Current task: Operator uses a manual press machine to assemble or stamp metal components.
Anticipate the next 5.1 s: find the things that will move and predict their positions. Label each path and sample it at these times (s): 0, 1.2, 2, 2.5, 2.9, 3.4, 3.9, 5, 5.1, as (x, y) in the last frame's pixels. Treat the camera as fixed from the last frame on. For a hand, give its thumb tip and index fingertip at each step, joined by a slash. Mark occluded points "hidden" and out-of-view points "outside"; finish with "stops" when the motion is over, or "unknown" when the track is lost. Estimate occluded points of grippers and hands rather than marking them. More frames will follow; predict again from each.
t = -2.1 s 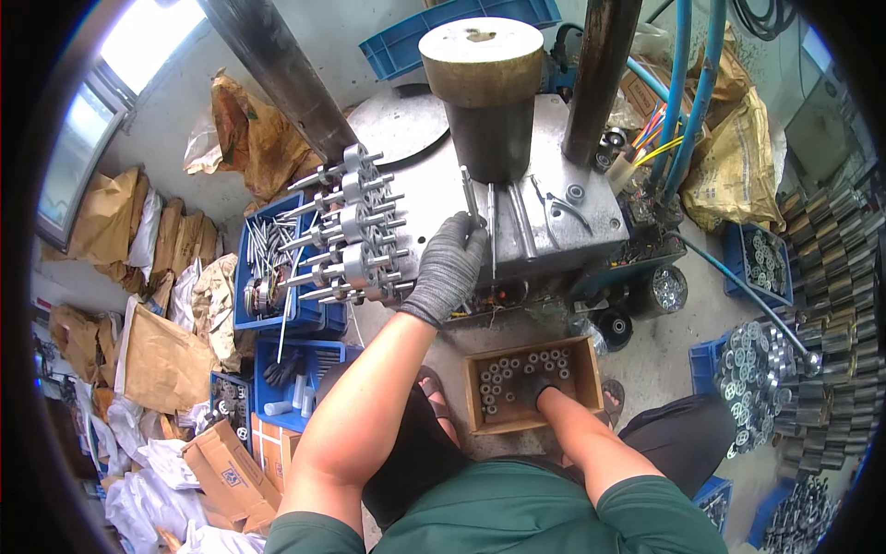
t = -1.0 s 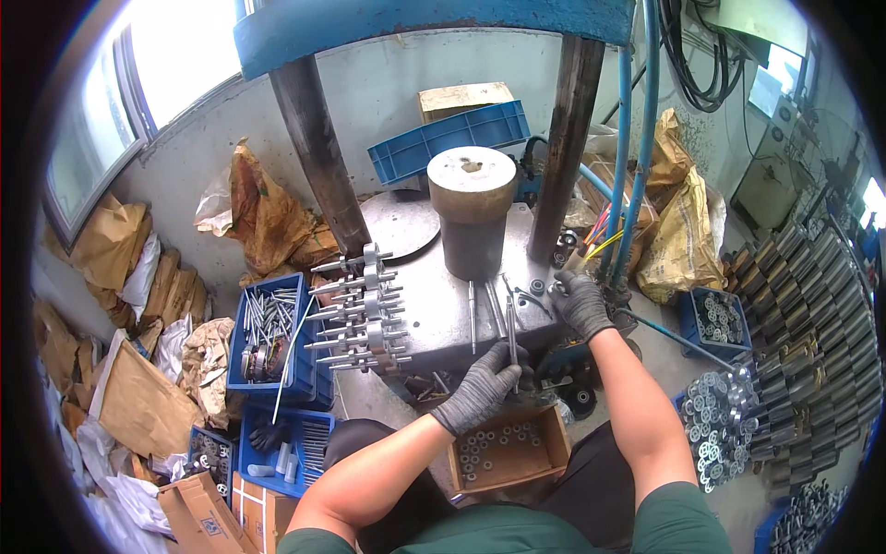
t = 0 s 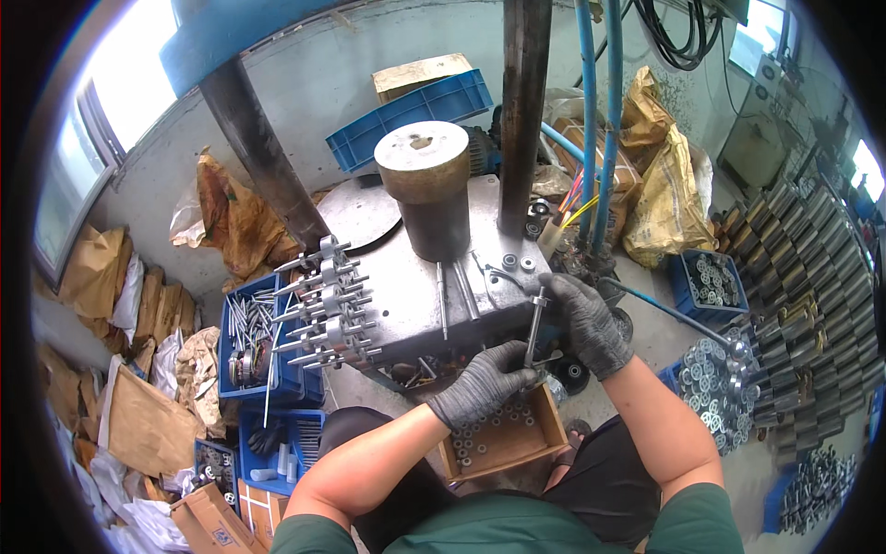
steel shaft: (533, 330) (617, 316) hidden hidden hidden hidden hidden (519, 352) (520, 353)
left hand: (536, 377)/(539, 358) (512, 374)/(516, 358) (496, 431)/(490, 416) (483, 435)/(483, 423) (477, 439)/(475, 424) (477, 443)/(474, 430) (490, 443)/(487, 427) (525, 375)/(528, 360) (526, 379)/(529, 367)
right hand: (552, 285)/(535, 283) (614, 328)/(602, 329) (729, 450)/(735, 444) (718, 440)/(718, 440) (715, 438)/(715, 440) (713, 435)/(713, 448) (667, 449)/(673, 452) (513, 331)/(516, 304) (515, 324)/(518, 296)

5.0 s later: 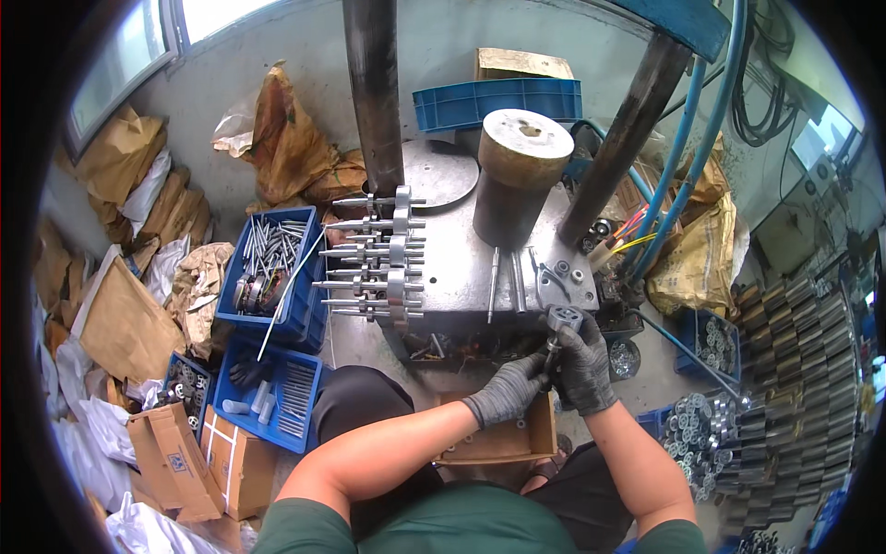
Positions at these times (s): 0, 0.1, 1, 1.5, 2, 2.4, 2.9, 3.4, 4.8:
steel shaft: (551, 355) (551, 355) (533, 344) (533, 336) (533, 336) (531, 348) (530, 280) (501, 100) (529, 93)
steel sleeve tube: (519, 281) (519, 281) (517, 281) (523, 281) (522, 280) (534, 277) (550, 223) (438, 42) (531, 36)
small ring bearing: hidden hidden (530, 328) (531, 321) (532, 321) (532, 327) (517, 215) (490, 85) (531, 79)
perforated metal gear wheel: (565, 320) (568, 311) (583, 292) (540, 129) (533, 127) stops
blue press lever with ball knob: (692, 355) (692, 355) (692, 355) (692, 355) (692, 355) (692, 355) (697, 330) (695, 293) (671, 356)
left hand: (546, 378)/(551, 365) (546, 382)/(550, 372) (543, 360)/(546, 361) (540, 343)/(542, 347) (539, 341)/(541, 342) (534, 351)/(535, 343) (534, 282)/(536, 253) (501, 95)/(491, 69) (536, 99)/(535, 99)
right hand: (558, 333)/(564, 308) (563, 327)/(569, 302) (579, 303)/(593, 273) (543, 135)/(550, 119) (551, 139)/(550, 123) (700, 331)/(702, 326) (750, 315)/(755, 298) (730, 222)/(744, 221) (686, 420)/(685, 411)

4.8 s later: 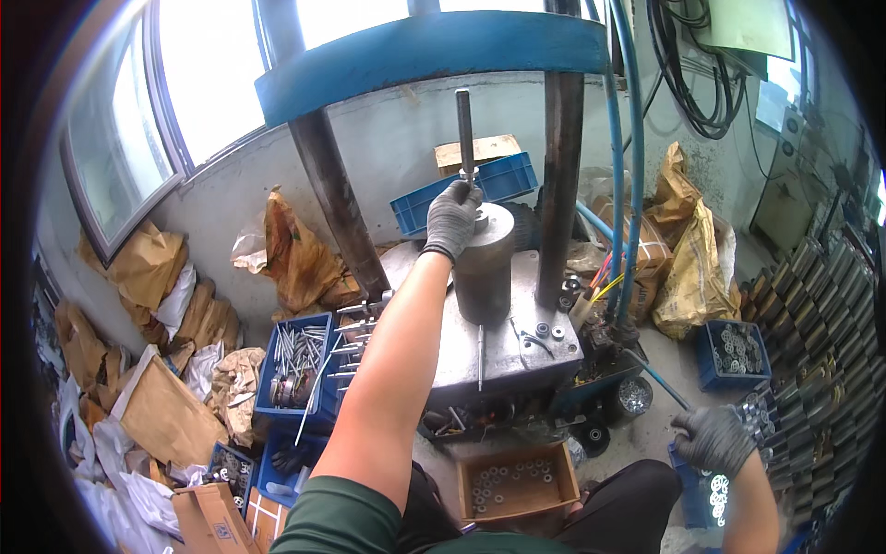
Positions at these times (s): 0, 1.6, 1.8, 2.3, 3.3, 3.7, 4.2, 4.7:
steel sleeve tube: (465, 130) (471, 136) (469, 135) (470, 133) (470, 145) stops
blue press lever with ball knob: (662, 381) (656, 378) (672, 333) (662, 379) (662, 388) stops
right hand: (681, 438)/(681, 429) (686, 415)/(693, 412) (714, 274)/(715, 264) (694, 422)/(689, 411) (682, 449)/(679, 439) stops

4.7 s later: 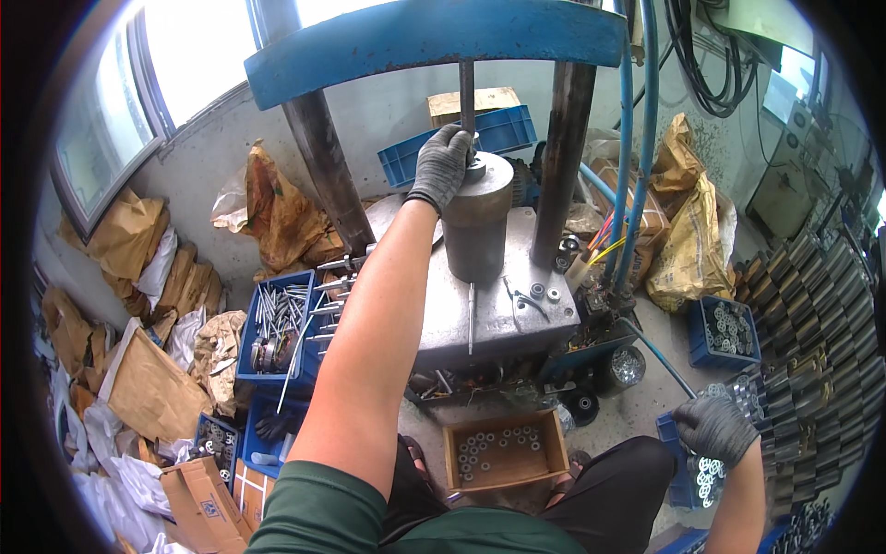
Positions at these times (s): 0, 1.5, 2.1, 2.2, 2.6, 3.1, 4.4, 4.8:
steel shaft: (469, 150) hidden (518, 369) (520, 368) (512, 375) (496, 397) (348, 241) (348, 241)
steel sleeve tube: (467, 97) hidden (501, 312) (501, 311) (488, 314) stops
perforated metal gear wheel: (473, 168) hidden (521, 386) (523, 384) (517, 388) (505, 405) (367, 237) (367, 237)
blue press lever with ball knob: (663, 361) (672, 287) (685, 350) stops
left hand: (466, 134)/(472, 139) (488, 172)/(485, 154) (513, 339)/(523, 352) (513, 338)/(522, 349) (504, 343)/(518, 357) (506, 400)/(508, 386) (467, 348)/(467, 327) (469, 357)/(472, 341)
right hand: (682, 423)/(678, 414) (695, 203)/(709, 211) (586, 402)/(591, 385) (559, 394)/(561, 378) (552, 409)/(551, 396) (565, 384)/(554, 380) (561, 328)/(551, 304) (562, 334)/(555, 313)

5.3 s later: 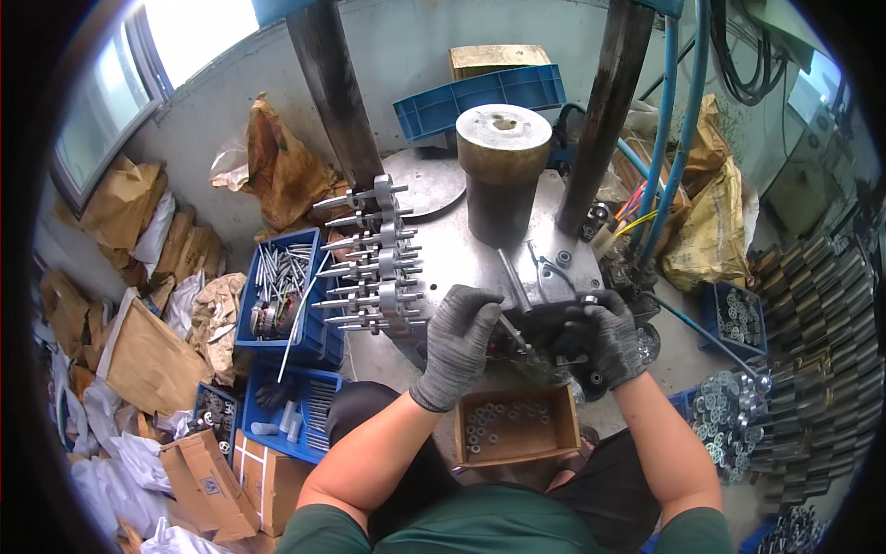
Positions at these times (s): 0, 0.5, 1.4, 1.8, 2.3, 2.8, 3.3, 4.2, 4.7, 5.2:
steel shaft: (507, 325) (551, 328) (578, 342) (575, 345) (579, 331) hidden hidden hidden hidden hidden
small ring bearing: (588, 301) (589, 305) (589, 315) (581, 319) (576, 336) hidden hidden hidden hidden hidden
left hand: (494, 305)/(495, 299) (571, 356)/(579, 340) (567, 384)/(560, 373) (569, 383)/(559, 371) (566, 377)/(561, 360) (537, 417)/(540, 394) (515, 420)/(518, 400) (512, 418)/(511, 403) (509, 419)/(511, 400) (527, 422)/(527, 401)
right hand: (588, 310)/(586, 298) (582, 323)/(578, 315) (607, 304)/(593, 301) (589, 310)/(579, 310) (585, 325)/(565, 323) (711, 451)/(713, 445) (710, 462)/(710, 458) (704, 448)/(708, 452) (706, 440)/(714, 452) (648, 440)/(642, 440)

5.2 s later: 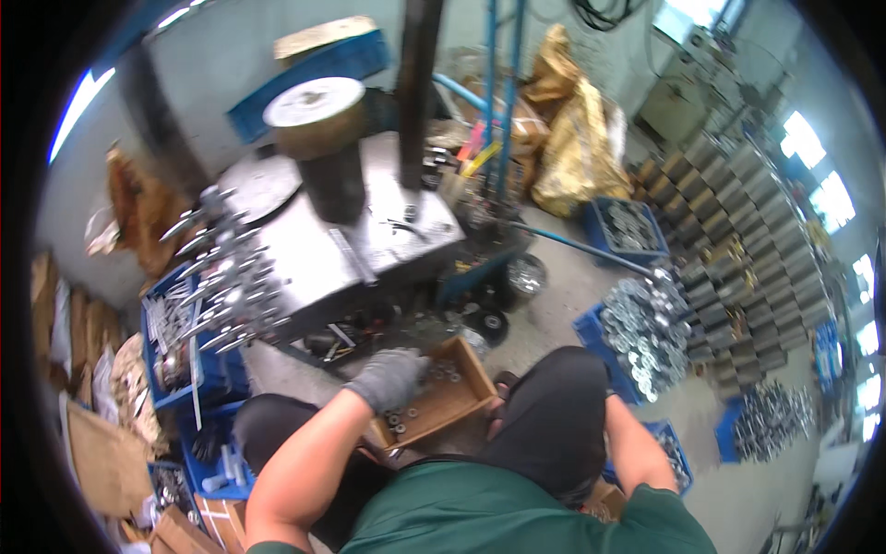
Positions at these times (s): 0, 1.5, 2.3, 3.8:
steel shaft: hidden (417, 308) (410, 294) (301, 98)
steel sleeve tube: (352, 256) (355, 257) (357, 252) (239, 99)
perforated metal gear wheel: hidden (435, 247) (313, 88) (314, 90)
blue press lever with ball knob: (592, 249) (592, 249) hidden (578, 197)
left hand: (427, 386)/(422, 366) (426, 314)/(430, 313) (413, 291)/(399, 279) (307, 102)/(290, 75)
right hand: (569, 366)/(564, 368) (441, 262)/(453, 222) (326, 93)/(337, 75) (615, 120)/(622, 98)

